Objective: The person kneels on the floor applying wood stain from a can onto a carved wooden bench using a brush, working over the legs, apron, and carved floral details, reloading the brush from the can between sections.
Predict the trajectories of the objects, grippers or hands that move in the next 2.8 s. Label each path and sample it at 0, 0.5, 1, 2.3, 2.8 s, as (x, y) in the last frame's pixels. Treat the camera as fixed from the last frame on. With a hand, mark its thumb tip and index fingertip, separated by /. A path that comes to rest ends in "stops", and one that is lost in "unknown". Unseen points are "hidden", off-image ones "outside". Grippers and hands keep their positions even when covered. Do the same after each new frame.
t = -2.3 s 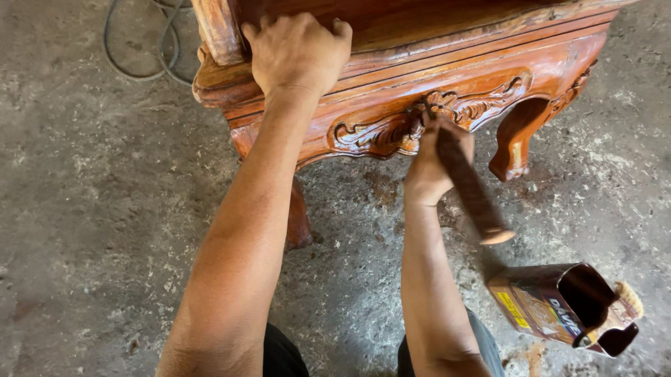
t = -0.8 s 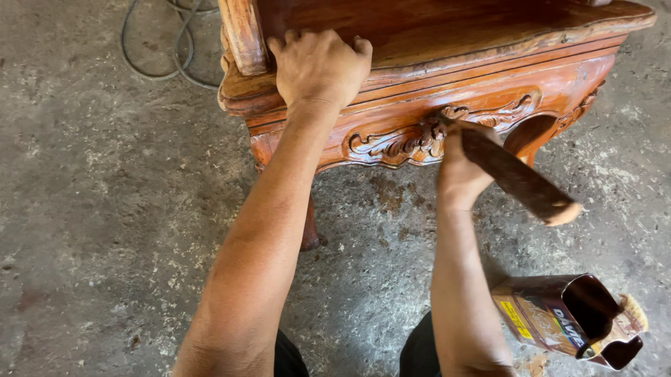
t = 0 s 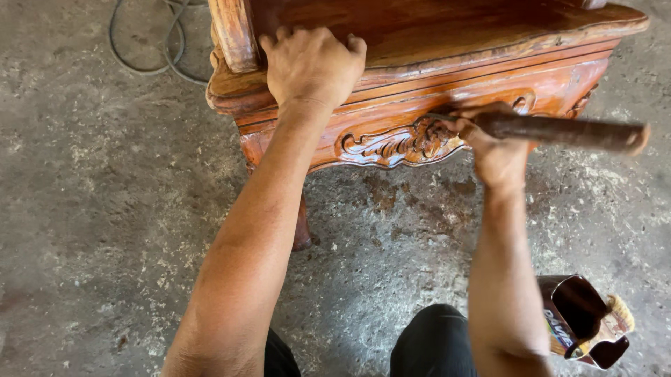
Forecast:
chisel with dark wooden handle: (537, 128) (556, 106) (586, 70) (576, 150) (535, 251)
left hand: (354, 38)/(324, 61) (353, 37)/(324, 64) (348, 39)/(316, 58) (356, 38)/(323, 66) (339, 38)/(308, 52)
right hand: (461, 113)/(465, 111) (508, 116)/(515, 109) (558, 59)/(560, 65) (541, 134)/(539, 134) (507, 242)/(510, 230)

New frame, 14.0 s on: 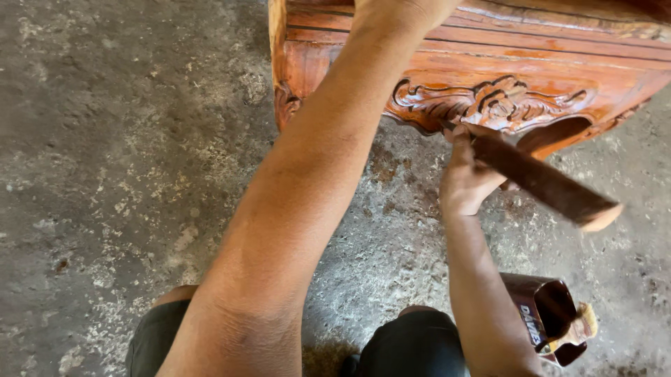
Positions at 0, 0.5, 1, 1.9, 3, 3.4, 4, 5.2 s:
chisel with dark wooden handle: (524, 172) (513, 182) (468, 178) (478, 174) (485, 179) (448, 170) (459, 198) (502, 168)
right hand: (457, 131)/(473, 128) (448, 134)/(460, 133) (433, 131)/(441, 127) (434, 141)/(443, 134) (466, 148)/(469, 137) (443, 134)/(443, 132) (440, 143)/(447, 137) (446, 133)/(450, 133)

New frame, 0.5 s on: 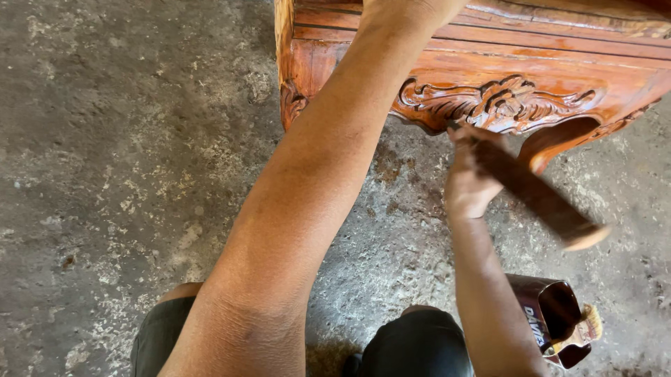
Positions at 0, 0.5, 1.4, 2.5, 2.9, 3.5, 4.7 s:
chisel with dark wooden handle: (519, 182) (473, 178) (484, 174) (491, 179) (453, 170) (464, 198) (507, 169)
right hand: (454, 134)/(466, 132) (439, 130)/(447, 127) (439, 141)/(448, 133) (472, 148)/(474, 137) (449, 134)/(449, 131) (446, 143)/(452, 137) (452, 133)/(456, 132)

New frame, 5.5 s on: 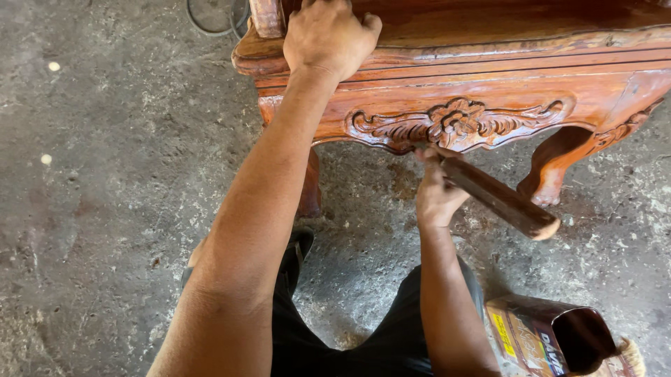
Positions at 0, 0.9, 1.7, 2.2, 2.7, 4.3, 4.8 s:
chisel with dark wooden handle: (482, 188) (498, 183) (486, 191) (492, 185) (504, 177) (551, 168) (533, 199)
left hand: (369, 15)/(341, 20) (371, 15)/(346, 22) (372, 12)/(354, 20) (374, 11)/(353, 19) (379, 7)/(353, 17) (383, 8)/(366, 17) (383, 7)/(366, 12)
right hand: (429, 153)/(436, 150) (448, 140)/(452, 137) (449, 125)/(458, 129) (454, 132)/(462, 131) (456, 133)/(464, 130) (483, 126)/(497, 125) (482, 143)/(489, 146)

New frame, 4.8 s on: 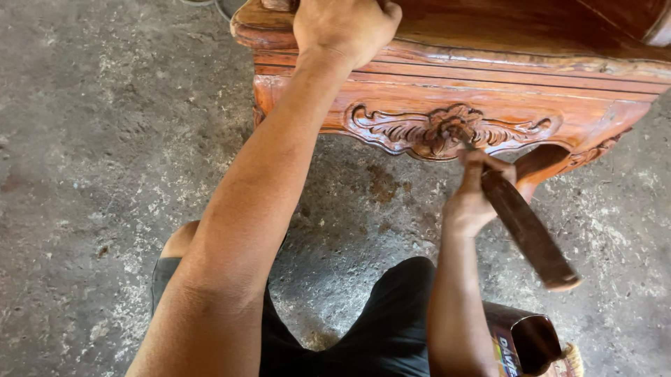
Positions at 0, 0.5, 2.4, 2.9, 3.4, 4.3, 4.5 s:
chisel with dark wooden handle: (512, 209) (519, 186) (412, 310) (423, 313) (450, 304) (577, 223) (578, 224)
right hand: (470, 151)/(476, 155) (480, 138)/(486, 142) (402, 302)/(421, 295) (417, 308)/(424, 300) (439, 299)/(448, 307) (568, 206)/(575, 182) (563, 206)/(570, 183)

